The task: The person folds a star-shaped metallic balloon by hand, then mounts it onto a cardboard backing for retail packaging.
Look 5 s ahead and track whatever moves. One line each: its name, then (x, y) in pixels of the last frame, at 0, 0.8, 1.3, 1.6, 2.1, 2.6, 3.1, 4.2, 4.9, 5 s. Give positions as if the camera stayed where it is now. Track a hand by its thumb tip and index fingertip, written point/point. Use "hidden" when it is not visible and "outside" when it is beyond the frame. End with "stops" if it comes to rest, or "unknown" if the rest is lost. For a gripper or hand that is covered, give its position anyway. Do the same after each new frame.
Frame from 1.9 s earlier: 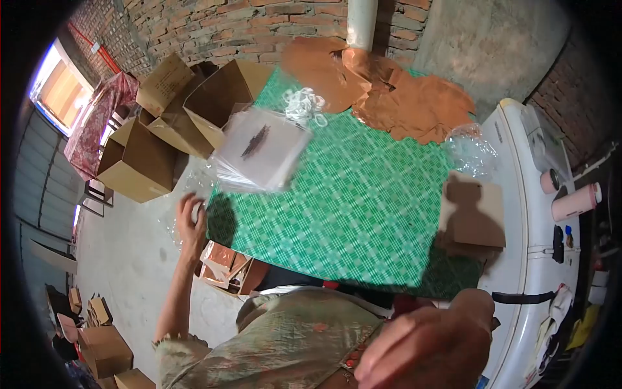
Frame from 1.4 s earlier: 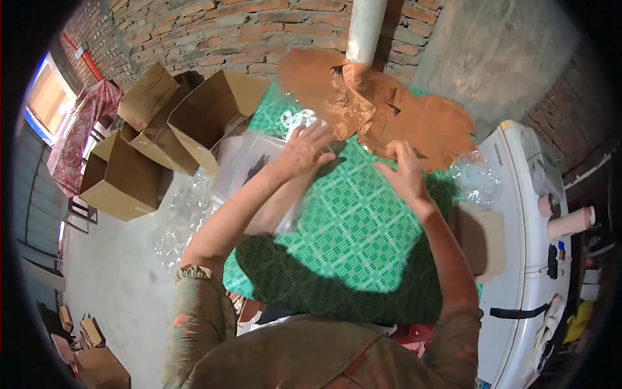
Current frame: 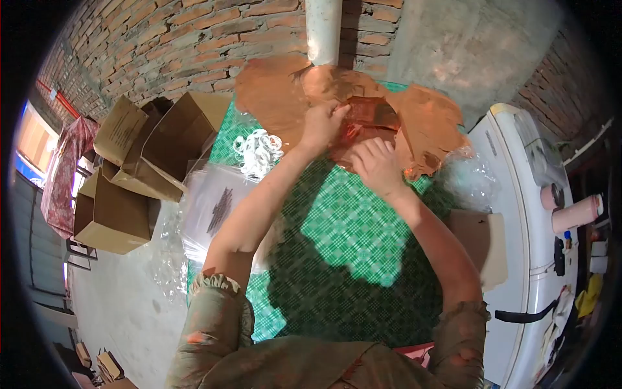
copper foil balloon with triangular cutout: (369, 122) (341, 50) (321, 131) (295, 254) (307, 227) (324, 261) (337, 259) (327, 261) stops
left hand: (349, 107)/(340, 109) (271, 6)/(272, 2) (196, 167)/(214, 126) (184, 314)/(185, 302) (211, 293)/(209, 282) (290, 359)/(291, 345) (313, 314)/(306, 277) (276, 164)/(269, 147) (288, 137)/(285, 135) (285, 135)/(283, 135)
right hand: (353, 157)/(358, 143) (350, 143)/(365, 123) (357, 177)/(353, 143) (372, 203)/(371, 188) (313, 260)/(321, 243) (396, 271)/(392, 258) (403, 273)/(395, 254) (318, 148)/(310, 141) (307, 132)/(311, 130) (305, 131)/(308, 128)

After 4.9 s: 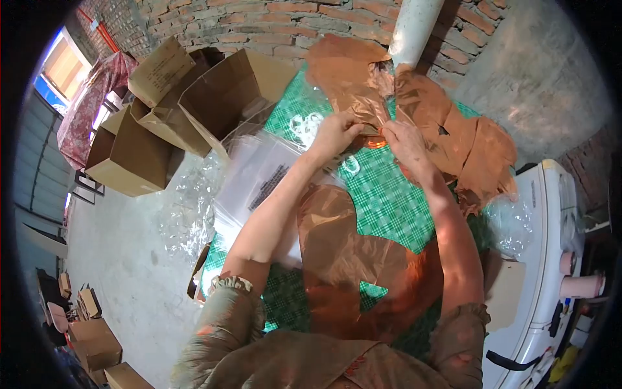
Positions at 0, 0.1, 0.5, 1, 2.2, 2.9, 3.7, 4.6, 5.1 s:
left hand: (363, 129)/(358, 125) (359, 125)/(354, 124) (356, 125)/(352, 125) (354, 119)/(353, 121) (351, 120)/(347, 121) (352, 119)/(348, 120) (356, 118)/(350, 123) (354, 122)/(352, 125) (362, 123)/(355, 119)
right hand: (383, 130)/(386, 129) (382, 128)/(384, 126) (386, 122)/(386, 119) (381, 119)/(383, 118) (391, 114)/(394, 106) (385, 130)/(388, 133) (381, 120)/(383, 119) (379, 119)/(376, 115) (375, 124)/(366, 113)

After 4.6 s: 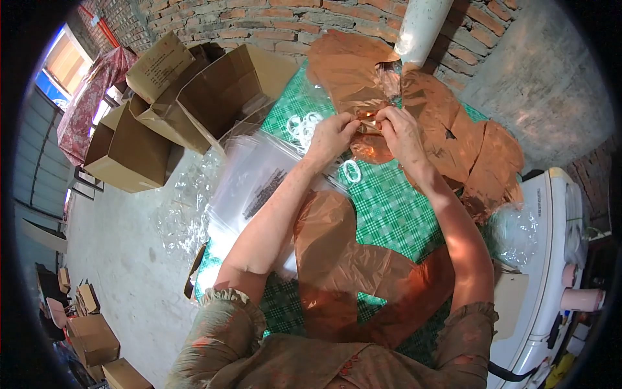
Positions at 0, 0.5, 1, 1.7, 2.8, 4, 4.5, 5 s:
copper foil balloon with rounded lobes: (353, 84) (353, 81) (353, 81) (356, 75) (302, 9) (157, 104) hidden (502, 384)
left hand: (356, 124)/(354, 126) (365, 125)/(357, 120) (364, 127)/(358, 127) (355, 119)/(357, 109) outside (74, 55)/(96, 30) unknown
right hand: (383, 121)/(381, 117) (380, 127)/(370, 114) (379, 117)/(376, 98) (364, 142)/(367, 134) (341, 96)/(348, 78) (358, 116)/(358, 105) (421, 148)/(397, 147) (412, 326)/(391, 298)

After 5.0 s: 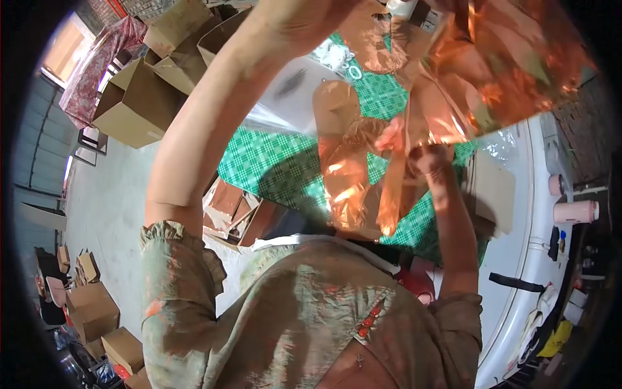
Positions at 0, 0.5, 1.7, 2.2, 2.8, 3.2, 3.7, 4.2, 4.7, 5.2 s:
copper foil balloon with rounded lobes: (481, 83) (396, 171) (386, 175) (386, 166) (378, 167) (377, 169) (379, 165) (387, 157) stops
left hand: outside (315, 211)/(331, 199) (327, 228)/(328, 218) (328, 228)/(329, 215) (320, 225)/(325, 209) (318, 225)/(319, 211) (319, 224)/(321, 211) (363, 205)/(372, 176) (361, 206)/(366, 178) (363, 207)/(372, 175)
right hand: (415, 137)/(394, 124) (425, 108)/(427, 109) (401, 99)/(397, 92) (408, 187)/(415, 162) (377, 210)/(395, 181) (355, 228)/(369, 196) (354, 230)/(368, 196) (353, 228)/(368, 197) (356, 194)/(363, 162) (435, 108)/(449, 101)

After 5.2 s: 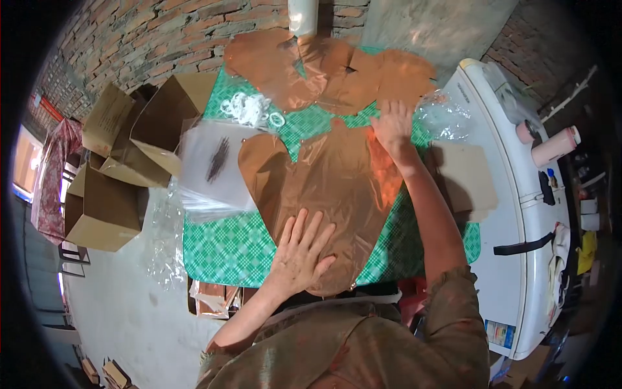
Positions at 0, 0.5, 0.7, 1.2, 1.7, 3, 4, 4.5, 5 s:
copper foil balloon with narrow neck: (405, 80) (403, 77) (401, 79) (348, 177) (336, 203) (359, 213) (351, 213) (345, 216) (341, 209)
left hand: (333, 260)/(330, 225) (331, 263)/(324, 223) (322, 256)/(315, 223) (323, 220)/(327, 212) (309, 265)/(309, 262) (310, 289)/(323, 301) (298, 293)/(286, 277) (298, 289)/(292, 280) (299, 289)/(295, 283)
right hand: (372, 119)/(383, 104) (387, 104)/(392, 110) (385, 82)/(393, 88) (325, 247)/(324, 235) (337, 194)/(335, 189) (355, 131)/(361, 130) (339, 134)/(342, 133) (334, 137)/(337, 140) (328, 139)/(329, 133)

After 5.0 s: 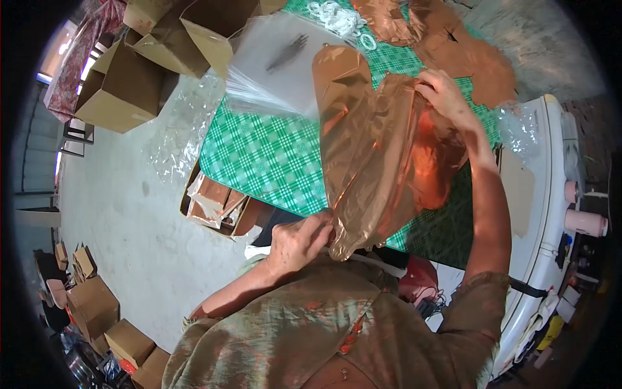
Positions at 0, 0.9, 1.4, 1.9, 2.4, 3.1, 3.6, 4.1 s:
left hand: (328, 227)/(326, 218) (326, 227)/(326, 217) (327, 228)/(326, 218) (327, 229)/(326, 219) (326, 228)/(327, 219) (324, 226)/(325, 217) (351, 158)/(362, 142) (350, 158)/(360, 142)
right hand: (418, 86)/(420, 81) (410, 82)/(409, 74) (411, 78)/(412, 74) (406, 76)/(406, 62) (378, 185)/(384, 147) (363, 192)/(370, 155) stops

